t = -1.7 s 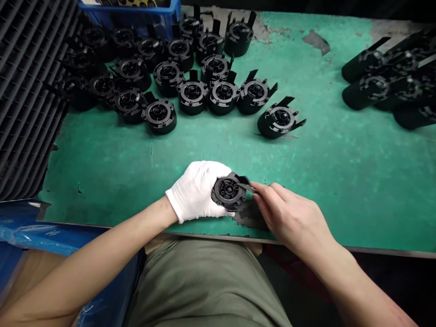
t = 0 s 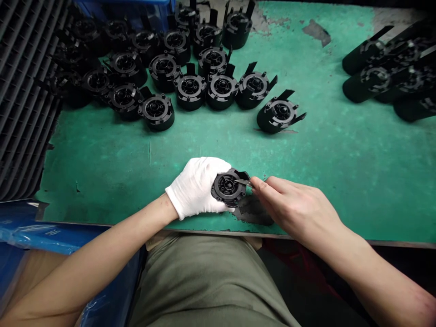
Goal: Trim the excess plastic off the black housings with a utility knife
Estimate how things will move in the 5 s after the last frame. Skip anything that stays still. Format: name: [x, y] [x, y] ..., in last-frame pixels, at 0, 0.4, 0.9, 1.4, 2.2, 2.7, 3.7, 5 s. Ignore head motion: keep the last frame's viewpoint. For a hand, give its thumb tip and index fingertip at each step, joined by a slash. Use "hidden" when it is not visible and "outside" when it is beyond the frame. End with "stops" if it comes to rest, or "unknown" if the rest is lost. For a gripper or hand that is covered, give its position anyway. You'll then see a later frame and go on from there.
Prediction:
left hand: [237, 206]/[229, 181] [238, 207]/[228, 182] [244, 213]/[231, 181] [246, 209]/[230, 185] [243, 209]/[229, 185] stops
right hand: [266, 191]/[253, 185] [266, 190]/[253, 184] [258, 196]/[251, 184] [253, 197]/[249, 183] [261, 195]/[253, 187] [264, 192]/[252, 183] [272, 187]/[251, 181] [263, 188]/[253, 179]

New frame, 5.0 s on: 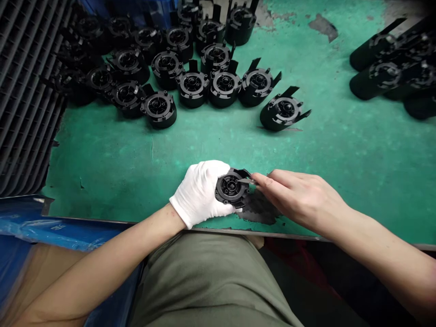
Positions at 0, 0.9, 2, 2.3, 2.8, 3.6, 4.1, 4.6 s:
black plastic housing: [232, 187] [230, 187] [224, 172] [228, 175] [228, 176] [227, 175] [227, 176] [221, 178]
metal utility knife: [248, 181] [247, 179] [244, 185] [245, 180] [244, 181] [243, 181] [243, 182] [239, 188]
left hand: [243, 206]/[233, 180] [241, 205]/[230, 181] [222, 204]/[225, 148] [237, 201]/[226, 157] [236, 200]/[227, 155] [236, 201]/[226, 156] [239, 201]/[225, 160] [242, 209]/[215, 168]
right hand: [265, 186]/[256, 177] [269, 176]/[251, 175] [250, 194]/[247, 187] [253, 188]/[251, 185] [251, 185]/[255, 190] [263, 183]/[261, 192] [262, 188]/[259, 196] [244, 200]/[243, 196]

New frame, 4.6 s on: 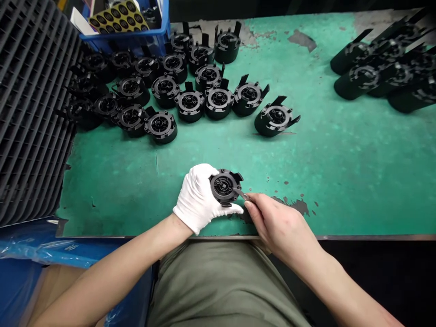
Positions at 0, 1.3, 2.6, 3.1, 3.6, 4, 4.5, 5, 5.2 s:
left hand: [247, 215]/[217, 177] [245, 208]/[219, 179] [245, 210]/[218, 176] [244, 210]/[218, 175] [245, 213]/[218, 175] [232, 218]/[221, 174] [233, 218]/[216, 175] [237, 215]/[214, 176] [237, 211]/[217, 172]
right hand: [249, 206]/[247, 202] [246, 203]/[243, 198] [249, 199]/[251, 199] [251, 199]/[252, 200] [252, 197]/[256, 198] [252, 196]/[257, 200] [248, 204]/[247, 200] [249, 203]/[246, 197] [249, 202]/[246, 194]

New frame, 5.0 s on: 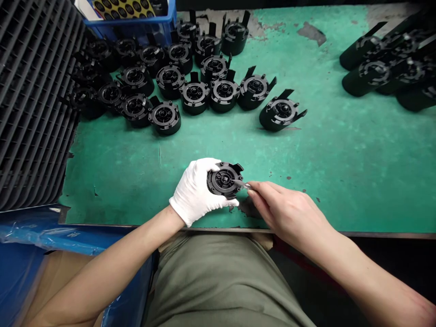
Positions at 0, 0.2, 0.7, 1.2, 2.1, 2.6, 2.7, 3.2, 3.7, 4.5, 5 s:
black plastic housing: [225, 180] [225, 179] [225, 180] [225, 180] [226, 180] [226, 181] [225, 180] [222, 182] [215, 175] stops
metal utility knife: [244, 184] [244, 184] [243, 183] [243, 181] [242, 177] [247, 177] [247, 176] [253, 178] [240, 166] [235, 168] [235, 167]
left hand: [239, 207]/[218, 167] [239, 203]/[220, 164] [241, 203]/[223, 166] [239, 203]/[222, 163] [240, 204]/[223, 164] [238, 202]/[224, 164] [237, 201]/[224, 164] [221, 199]/[225, 156] [211, 188]/[220, 154] [216, 199]/[220, 158] [217, 198]/[220, 159]
right hand: [252, 195]/[249, 190] [252, 194]/[248, 187] [259, 195]/[259, 200] [268, 190]/[262, 193] [263, 169]/[252, 176] [258, 179]/[258, 176] [257, 180]/[255, 174] [264, 183]/[255, 177] [252, 167]/[241, 160] [248, 163]/[243, 165] [245, 166]/[241, 164]

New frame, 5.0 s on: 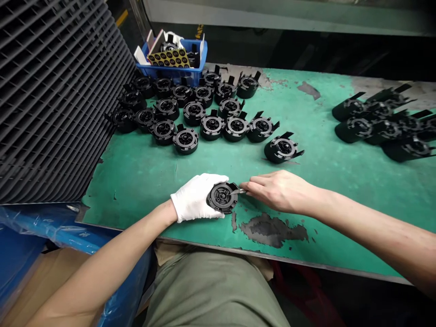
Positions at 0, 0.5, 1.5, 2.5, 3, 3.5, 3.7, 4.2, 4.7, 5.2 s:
metal utility knife: [240, 191] [241, 194] [250, 189] [243, 208] [242, 207] [240, 203] [239, 203] [241, 205] [248, 199] [246, 199]
left hand: [222, 218]/[228, 181] [230, 217]/[232, 189] [228, 219]/[228, 185] [234, 229]/[226, 190] [235, 228]/[228, 196] [235, 227]/[228, 195] [234, 227]/[228, 194] [232, 226]/[230, 189] [224, 217]/[240, 189] [225, 217]/[239, 194]
right hand: [250, 191]/[246, 189] [256, 195]/[248, 195] [256, 200]/[250, 194] [261, 216]/[249, 203] [260, 211]/[249, 206] [259, 208]/[247, 200] [257, 208]/[246, 200] [261, 211]/[246, 198] [260, 204]/[251, 196] [274, 203]/[252, 197]

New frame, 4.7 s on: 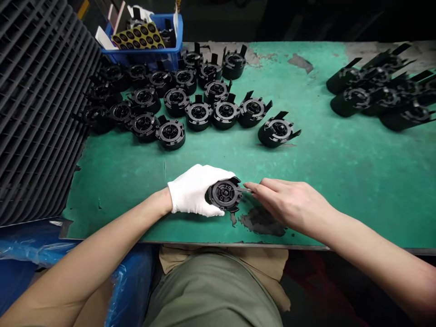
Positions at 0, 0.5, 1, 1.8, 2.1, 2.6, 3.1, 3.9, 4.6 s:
metal utility knife: [245, 190] [243, 190] [242, 192] [244, 187] [246, 190] [244, 190] [247, 210] [249, 196] [245, 203]
left hand: [221, 212]/[236, 180] [223, 212]/[235, 185] [223, 212]/[233, 184] [223, 212]/[235, 181] [223, 212]/[234, 184] [223, 212]/[233, 182] [225, 213]/[233, 181] [227, 218]/[232, 180] [225, 218]/[233, 173]
right hand: [258, 194]/[248, 186] [273, 191]/[249, 187] [265, 189]/[246, 187] [257, 184]/[246, 184] [261, 189]/[251, 188] [257, 184]/[254, 191] [256, 215]/[238, 199] [257, 210]/[247, 194] [257, 211]/[248, 196]

